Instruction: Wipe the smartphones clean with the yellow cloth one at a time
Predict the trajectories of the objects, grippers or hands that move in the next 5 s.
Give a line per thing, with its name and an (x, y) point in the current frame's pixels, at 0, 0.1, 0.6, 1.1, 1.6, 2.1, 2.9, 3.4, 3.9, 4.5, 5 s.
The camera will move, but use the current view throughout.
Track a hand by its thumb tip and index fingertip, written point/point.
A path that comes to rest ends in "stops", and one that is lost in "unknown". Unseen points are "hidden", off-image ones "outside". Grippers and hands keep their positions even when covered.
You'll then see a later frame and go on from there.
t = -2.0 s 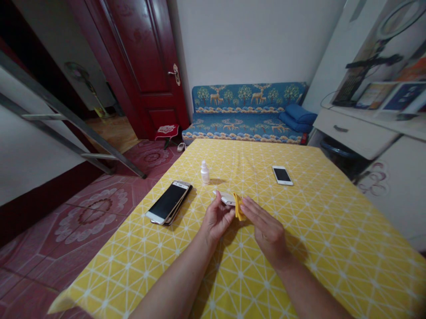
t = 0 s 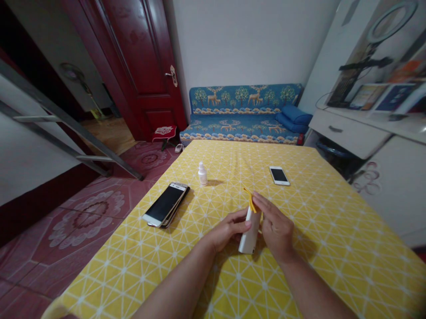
white square-cornered smartphone: (250, 230) (250, 227) (245, 218) (230, 201) (226, 198) (231, 204) (265, 183) (299, 178) (293, 176) (289, 177) (289, 178)
yellow cleaning cloth: (253, 204) (255, 204) (256, 199) (233, 209) (241, 206) (246, 208) (254, 210) (254, 210) (254, 210) (254, 210) (242, 208)
left hand: (252, 222)/(259, 214) (249, 220)/(258, 213) (244, 211)/(251, 212) (232, 205)/(234, 206) (226, 199)/(225, 199) (232, 207)/(230, 197) (245, 207)/(244, 197) (244, 205)/(244, 198) (244, 204)/(244, 199) (243, 205)/(243, 199) (235, 199)/(235, 195)
right hand: (267, 212)/(255, 198) (269, 211)/(255, 198) (269, 209)/(257, 195) (251, 223)/(237, 212) (256, 215)/(240, 206) (242, 211)/(239, 223) (274, 196)/(275, 198) (307, 182)/(308, 184) (300, 181)/(300, 183) (297, 183)/(298, 187) (242, 216)/(238, 201)

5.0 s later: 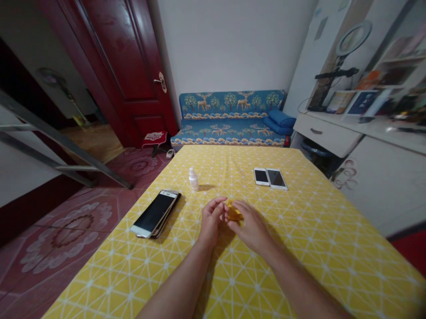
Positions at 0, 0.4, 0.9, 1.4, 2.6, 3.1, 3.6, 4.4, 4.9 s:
yellow cleaning cloth: (234, 212) (231, 209) (232, 210) (232, 210) (254, 204) (244, 203) (226, 215) (245, 200) (224, 215)
white rounded smartphone with black screen: (154, 212) (154, 212) (158, 210) (160, 211) (225, 211) (231, 218) (230, 213) (232, 218) (235, 215)
left hand: (226, 203)/(226, 199) (221, 205)/(224, 200) (162, 222)/(150, 200) (161, 223)/(154, 197) (216, 201)/(238, 208) (223, 204)/(244, 216) (219, 204)/(234, 221) (223, 206)/(245, 218) (231, 216)/(238, 233)
right hand: (233, 220)/(229, 204) (236, 215)/(229, 210) (234, 215)/(229, 210) (235, 216)/(229, 210) (256, 201)/(254, 196) (248, 206)/(242, 198) (234, 220)/(225, 215) (251, 207)/(243, 196) (232, 223)/(222, 214)

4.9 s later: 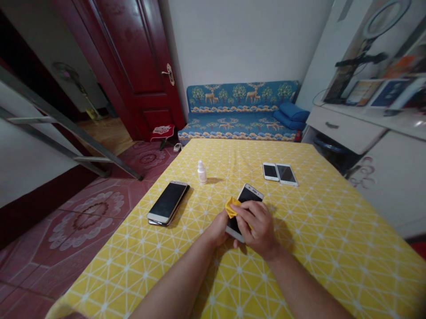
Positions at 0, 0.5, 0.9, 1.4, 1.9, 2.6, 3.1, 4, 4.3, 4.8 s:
yellow cleaning cloth: (232, 207) (250, 193) (230, 214) (236, 203) (240, 199) (235, 213) (239, 203) (252, 194) (236, 200) (251, 190)
white rounded smartphone with black screen: (244, 207) (240, 212) (236, 204) (240, 211) (241, 213) (227, 199) (232, 203) (239, 207) (238, 209) (244, 213)
left hand: (240, 209)/(246, 226) (232, 198)/(255, 215) (225, 196)/(238, 213) (230, 199)/(248, 216) (232, 199)/(251, 219) (219, 194)/(236, 199) (223, 195)/(239, 203) (229, 197)/(250, 209) (228, 197)/(246, 210) (236, 201)/(254, 219)
right hand: (240, 215)/(231, 206) (257, 202)/(249, 191) (239, 220)/(226, 216) (246, 209)/(232, 200) (251, 207)/(238, 198) (244, 218)/(234, 216) (249, 210)/(237, 204) (259, 201)/(250, 191) (245, 206)/(234, 198) (257, 200)/(249, 186)

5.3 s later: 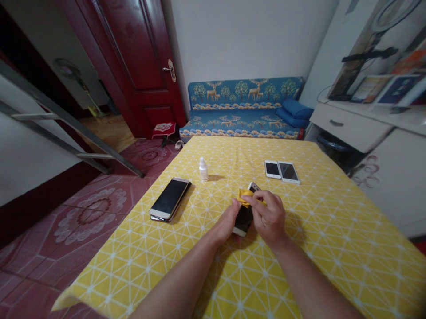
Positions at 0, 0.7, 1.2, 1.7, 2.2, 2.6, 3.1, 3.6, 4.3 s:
yellow cleaning cloth: (246, 198) (232, 215) (232, 211) (242, 203) (238, 206) (239, 201) (235, 201) (241, 192) (251, 187)
white rounded smartphone with black screen: (245, 213) (234, 193) (227, 191) (226, 191) (232, 191) (238, 194) (239, 194) (246, 201) (251, 208)
left hand: (237, 200)/(253, 217) (230, 193)/(239, 201) (222, 189)/(238, 193) (220, 189)/(234, 187) (226, 192)/(233, 187) (233, 196)/(239, 189) (233, 196)/(238, 190) (243, 203)/(248, 194) (247, 208)/(254, 196)
right hand: (254, 202)/(240, 196) (240, 216)/(228, 218) (243, 211)/(230, 212) (251, 205)/(239, 203) (248, 207)/(235, 206) (250, 206)/(238, 198) (243, 209)/(232, 199) (249, 202)/(241, 188) (260, 195)/(251, 182)

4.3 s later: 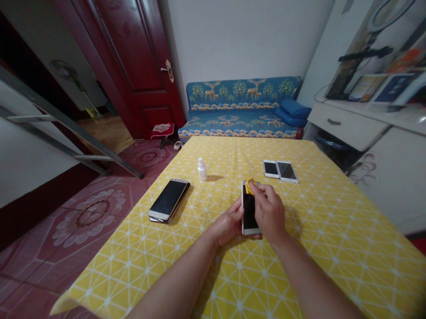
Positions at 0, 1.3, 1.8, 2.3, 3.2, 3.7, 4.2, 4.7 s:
yellow cleaning cloth: (250, 187) (254, 190) (251, 196) (266, 197) (266, 193) (252, 201) (248, 197) (232, 209)
white rounded smartphone with black screen: (250, 208) (241, 202) (241, 204) (243, 205) (248, 208) (239, 198) (234, 195) (225, 190)
left hand: (246, 208)/(253, 196) (238, 199)/(242, 197) (238, 200)/(243, 202) unknown
right hand: (258, 195)/(249, 182) (262, 201)/(253, 187) (260, 204)/(251, 192) (265, 197)/(264, 186) (266, 195)/(266, 184) (255, 203)/(249, 196) (255, 208)/(249, 195) (244, 213)/(230, 208)

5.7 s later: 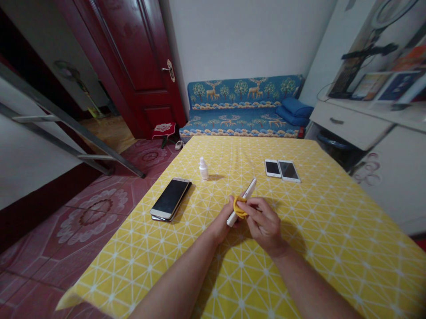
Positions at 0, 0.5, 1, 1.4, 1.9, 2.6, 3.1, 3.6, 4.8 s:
yellow cleaning cloth: (240, 207) (236, 206) (256, 189) (256, 189) (256, 189) (260, 195) (249, 204) (244, 206) (248, 190)
left hand: (233, 197)/(245, 211) (231, 194)/(248, 202) (232, 196)/(247, 197) (232, 195)/(246, 197) (237, 199)/(249, 203) (231, 195)/(245, 196) stops
right hand: (250, 214)/(239, 203) (246, 213)/(232, 202) (265, 196)/(255, 184) (264, 197)/(253, 185) (264, 198)/(253, 184) (268, 189)/(259, 190) (249, 198)/(247, 195) (247, 202)/(246, 194) (249, 200)/(251, 180)

